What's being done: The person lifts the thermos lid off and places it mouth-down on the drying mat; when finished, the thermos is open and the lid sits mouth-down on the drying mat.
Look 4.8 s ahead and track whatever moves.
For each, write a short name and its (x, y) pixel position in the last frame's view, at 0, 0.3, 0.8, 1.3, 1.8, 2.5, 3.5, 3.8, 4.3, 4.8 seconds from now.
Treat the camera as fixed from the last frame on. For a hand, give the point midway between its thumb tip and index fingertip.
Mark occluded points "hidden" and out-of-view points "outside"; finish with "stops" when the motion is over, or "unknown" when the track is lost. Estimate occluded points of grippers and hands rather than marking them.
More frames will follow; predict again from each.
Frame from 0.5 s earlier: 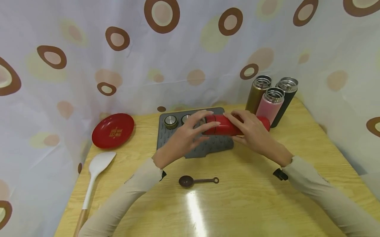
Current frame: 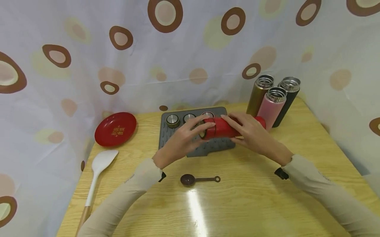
red thermos body: (239, 126) (238, 127) (241, 128) (237, 130) (237, 130) (239, 125) (252, 128) (273, 123) (288, 121) (293, 116)
red thermos lid: (208, 128) (205, 129) (211, 128) (206, 131) (206, 132) (208, 123) (182, 123) (172, 134) stops
left hand: (213, 131) (210, 125) (211, 132) (208, 128) (209, 134) (216, 122) (193, 122) (180, 131) (179, 135) (180, 134)
right hand: (229, 129) (227, 131) (229, 129) (226, 133) (227, 133) (230, 126) (250, 126) (272, 118) (290, 112) (295, 111)

